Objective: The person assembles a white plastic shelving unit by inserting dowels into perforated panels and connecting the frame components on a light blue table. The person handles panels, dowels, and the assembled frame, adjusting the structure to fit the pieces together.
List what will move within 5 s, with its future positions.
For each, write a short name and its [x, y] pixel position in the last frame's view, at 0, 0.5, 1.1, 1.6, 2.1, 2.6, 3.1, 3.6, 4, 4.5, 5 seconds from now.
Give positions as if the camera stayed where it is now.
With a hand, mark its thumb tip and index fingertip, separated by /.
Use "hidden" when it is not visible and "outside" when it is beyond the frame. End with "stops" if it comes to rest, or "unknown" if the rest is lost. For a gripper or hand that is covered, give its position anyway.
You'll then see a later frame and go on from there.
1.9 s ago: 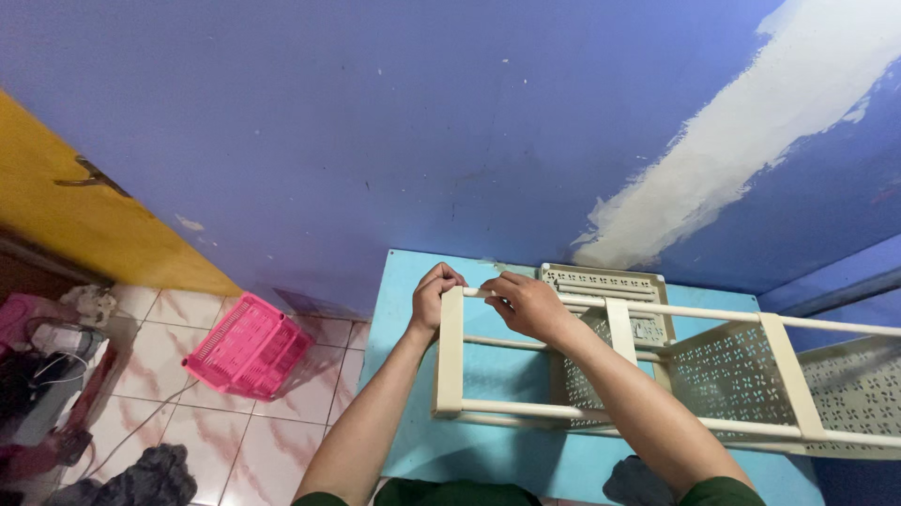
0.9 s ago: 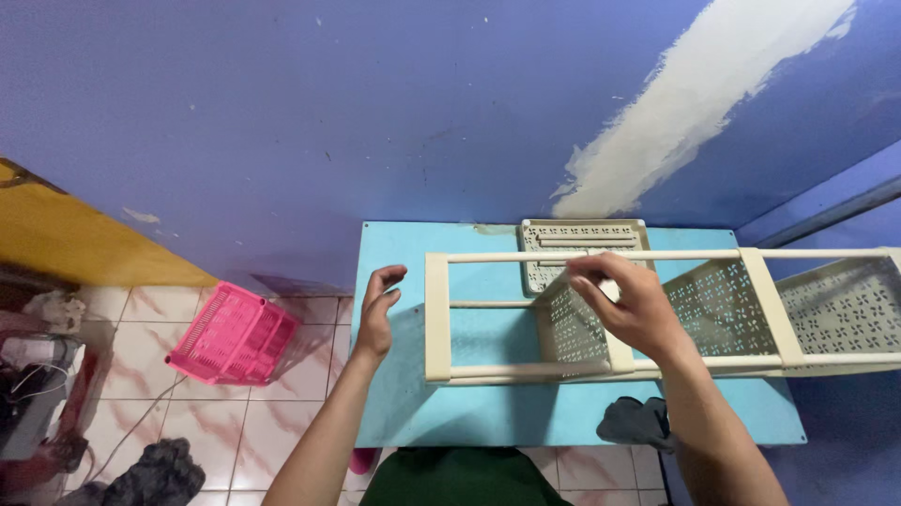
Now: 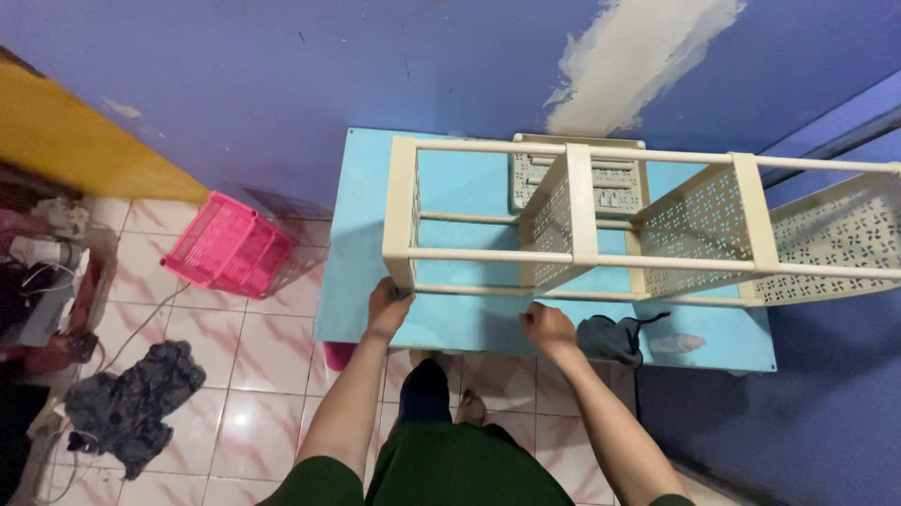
white plastic shelving unit: [633, 232] [642, 241] [645, 235] [639, 237] [633, 248] [641, 249] stops
left hand: [412, 295]/[405, 281] [417, 295]/[412, 291] [420, 292]/[419, 286] [392, 252]/[399, 246] [411, 218]/[417, 211] [411, 220]/[416, 214] [414, 222]/[415, 216] [418, 220]/[418, 218] [427, 223]/[423, 216] [430, 217]/[429, 211] [429, 218]/[428, 210]
right hand: [522, 318]/[529, 319] [448, 304]/[444, 291] [443, 296]/[438, 288] [447, 256]/[449, 251] [448, 221]/[446, 213] [448, 223]/[444, 219] stops

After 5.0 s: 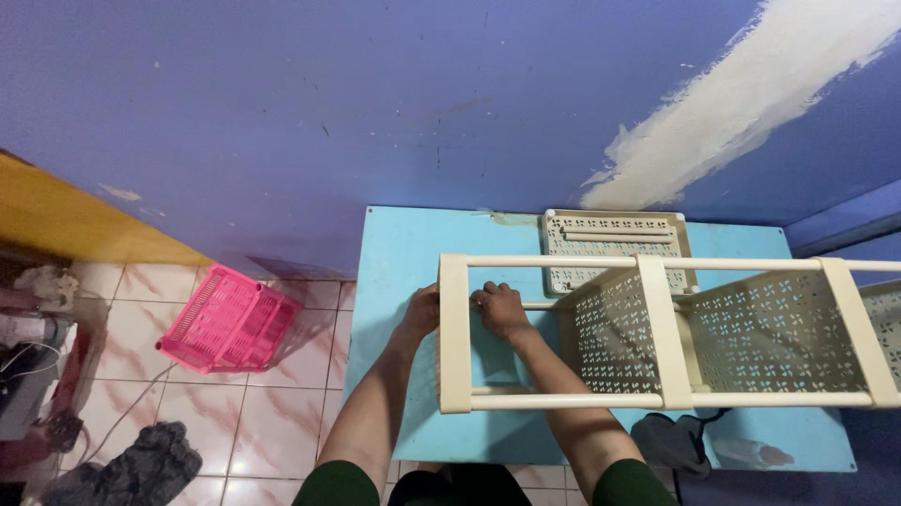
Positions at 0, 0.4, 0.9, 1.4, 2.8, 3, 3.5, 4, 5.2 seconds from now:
white plastic shelving unit: [700, 336] [700, 337] [700, 321] [700, 320] [731, 338] [730, 337] [728, 339] [721, 336] [692, 323]
left hand: [457, 298]/[455, 289] [457, 298]/[454, 290] [430, 338]/[427, 327] [443, 341]/[453, 338] [525, 374]/[465, 311] [521, 374]/[462, 311] [519, 373]/[464, 312] [507, 360]/[460, 306] [472, 248]/[459, 237]
right hand: [478, 306]/[474, 300] [481, 308]/[476, 299] [567, 398]/[562, 386] [613, 386]/[615, 372] [771, 340]/[794, 350] [789, 349]/[837, 311] [814, 356]/[836, 299] [792, 360]/[831, 289] [757, 239]/[768, 249]

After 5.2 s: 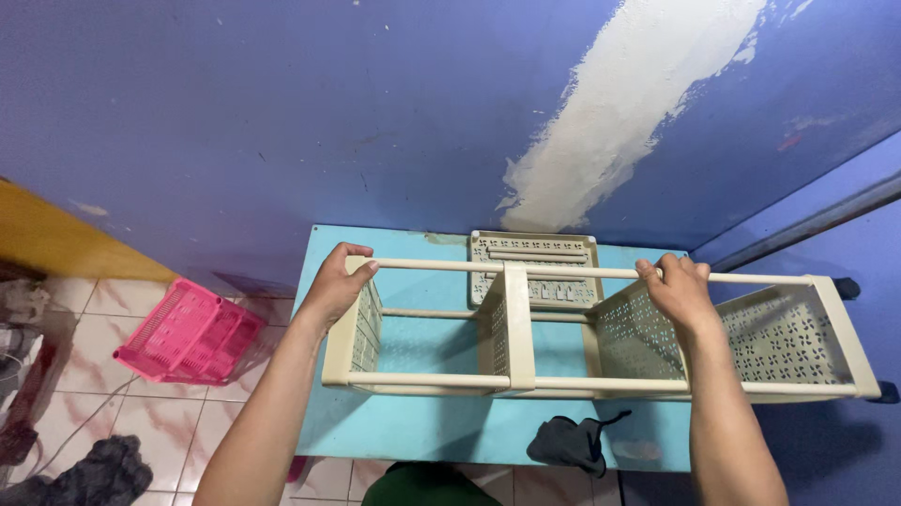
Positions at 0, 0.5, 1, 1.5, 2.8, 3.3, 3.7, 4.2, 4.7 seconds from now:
white plastic shelving unit: [580, 337] [582, 336] [582, 342] [566, 336] [585, 315] [623, 324] [597, 378] [574, 371] [551, 363]
left hand: [377, 263]/[371, 253] [335, 240]/[370, 236] [270, 297]/[302, 271] [368, 392]/[356, 374] [354, 383]/[343, 366] [289, 389]/[282, 358] [289, 407]/[279, 359] [303, 333]/[307, 316] [317, 296]/[322, 294]
right hand: [641, 265]/[656, 275] [642, 266]/[658, 274] [707, 300]/[725, 297] [611, 402]/[645, 388] [638, 394]/[662, 384] [741, 375]/[777, 345] [719, 342]/[705, 298] [645, 303]/[635, 292] [600, 291]/[603, 293]

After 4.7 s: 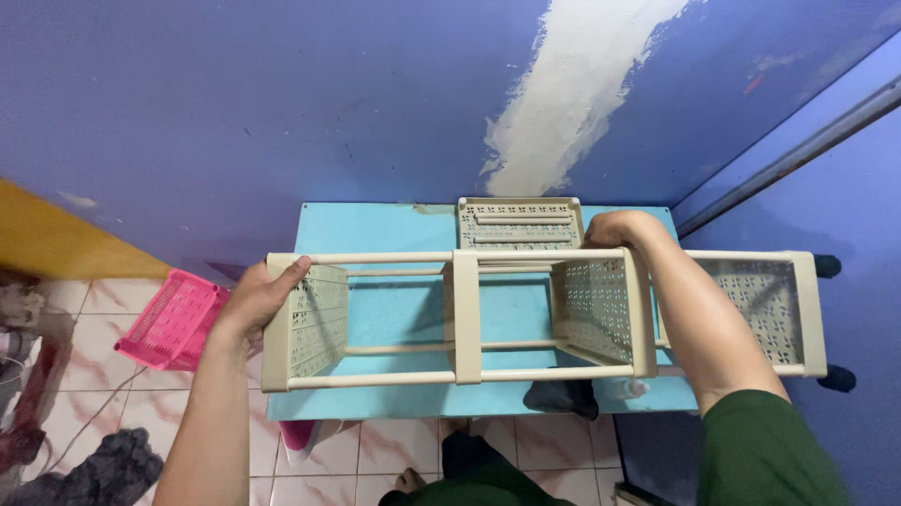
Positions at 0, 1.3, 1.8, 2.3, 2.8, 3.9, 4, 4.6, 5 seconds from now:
white plastic shelving unit: [538, 318] [536, 281] [534, 285] [541, 284] [544, 285] [518, 286] stops
left hand: [305, 261]/[311, 263] [315, 234]/[311, 239] [314, 237]/[320, 236] [322, 230]/[326, 233] [311, 207]/[327, 207] [252, 252]/[280, 233] [247, 274]/[275, 250] [295, 284]/[320, 272] [287, 291]/[316, 288]
right hand: [583, 248]/[587, 250] [746, 216]/[782, 216] [747, 226]/[771, 247] [757, 226]/[812, 231] [532, 231]/[523, 208] [512, 253]/[522, 248] [508, 285]/[519, 294] [499, 302]/[515, 327] [518, 322]/[534, 342]

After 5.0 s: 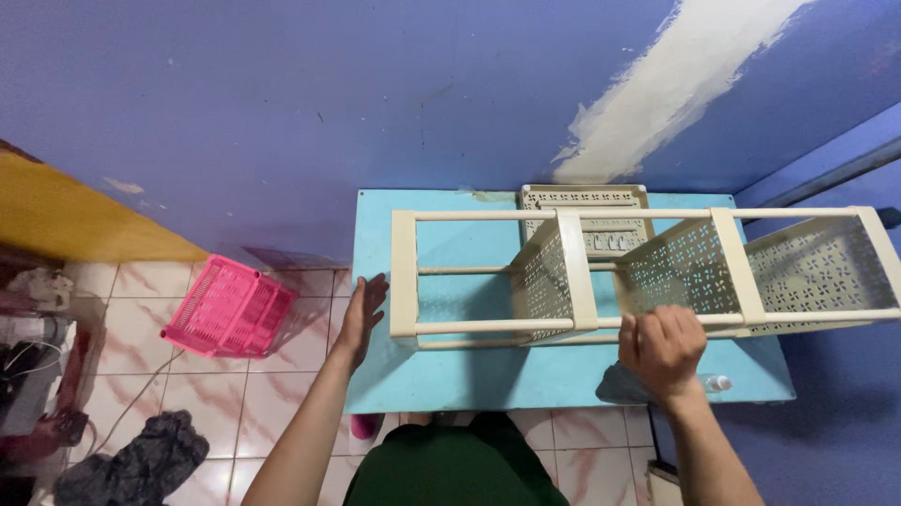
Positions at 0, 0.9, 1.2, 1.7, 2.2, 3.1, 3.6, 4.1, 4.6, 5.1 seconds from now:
white plastic shelving unit: [629, 277] [626, 285] [629, 279] [622, 280] [616, 288] [623, 262] [609, 275] [619, 281] [571, 267] [574, 243]
left hand: [361, 280]/[381, 275] [408, 336]/[402, 332] [407, 331]/[402, 329] [396, 265]/[401, 267] [388, 251]/[406, 255] [347, 306]/[363, 283] [397, 320]/[372, 306] [393, 321]/[372, 315] [314, 326]/[293, 315] [305, 314]/[326, 297]
right hand: [625, 313]/[642, 334] [555, 346]/[543, 335] [548, 340]/[541, 332] [585, 271]/[580, 260] [571, 268]/[571, 259] [693, 340]/[713, 333] [665, 313]/[689, 298] [676, 314]/[696, 310] [650, 294]/[680, 279] [693, 304]/[742, 280]

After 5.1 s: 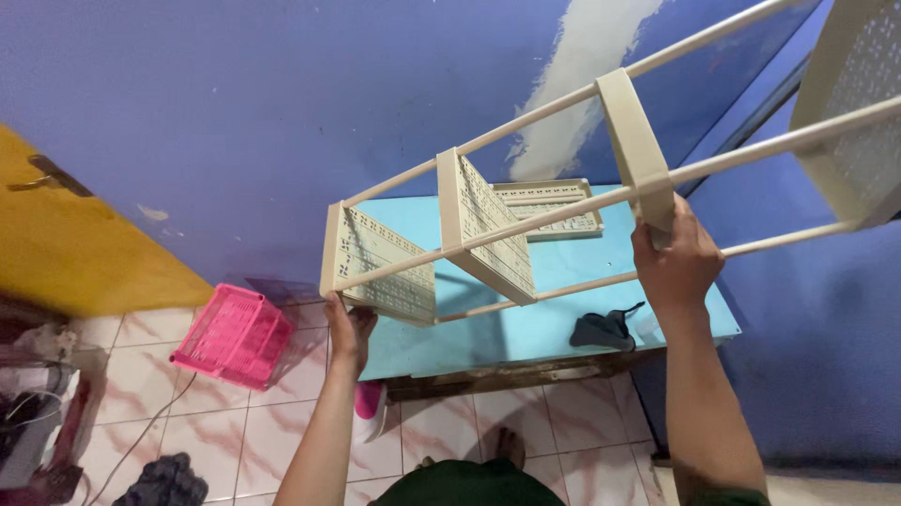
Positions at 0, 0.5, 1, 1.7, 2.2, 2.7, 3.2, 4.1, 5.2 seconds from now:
white plastic shelving unit: [549, 197] [563, 182] [521, 196] [539, 199] [506, 201] [484, 204] [467, 208] [423, 201] [447, 255]
left hand: [328, 299]/[343, 290] [382, 310]/[391, 310] [414, 321]/[419, 326] [430, 255]/[391, 221] [424, 284]/[401, 260] [536, 307]/[524, 280] [548, 292]/[559, 255] [540, 272]/[546, 227] [529, 275]/[498, 244]
right hand: [641, 222]/[669, 193] [603, 180]/[615, 146] [512, 202]/[501, 176] [496, 220]/[481, 190] [577, 287]/[594, 278] [535, 327]/[548, 303] [526, 319]/[537, 317] [603, 278]/[607, 265] [643, 249]/[655, 225]

